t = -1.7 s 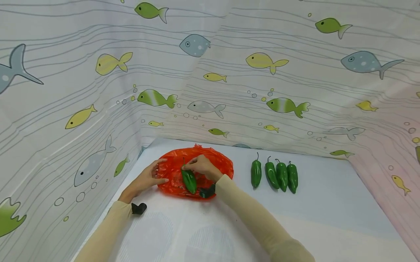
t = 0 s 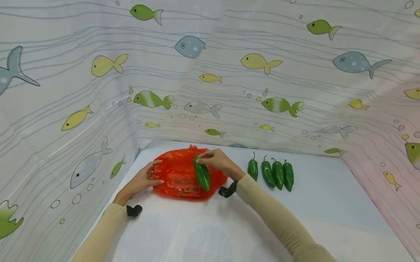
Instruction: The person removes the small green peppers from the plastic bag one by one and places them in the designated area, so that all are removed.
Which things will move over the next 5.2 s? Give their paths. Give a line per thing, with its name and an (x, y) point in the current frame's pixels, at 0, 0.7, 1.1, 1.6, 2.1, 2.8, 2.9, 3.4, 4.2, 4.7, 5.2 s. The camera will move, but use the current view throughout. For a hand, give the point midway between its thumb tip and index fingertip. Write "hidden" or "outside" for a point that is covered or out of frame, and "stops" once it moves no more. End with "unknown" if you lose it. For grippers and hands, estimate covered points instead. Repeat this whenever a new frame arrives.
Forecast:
small green pepper: (201, 174) (216, 171) (230, 172) (244, 170) (257, 172) (275, 172) (278, 172) (288, 173) (298, 175) (300, 177) (300, 180)
right hand: (193, 161) (209, 159) (223, 159) (239, 157) (252, 157) (271, 157) (274, 158) (286, 160) (296, 161) (298, 164) (297, 168)

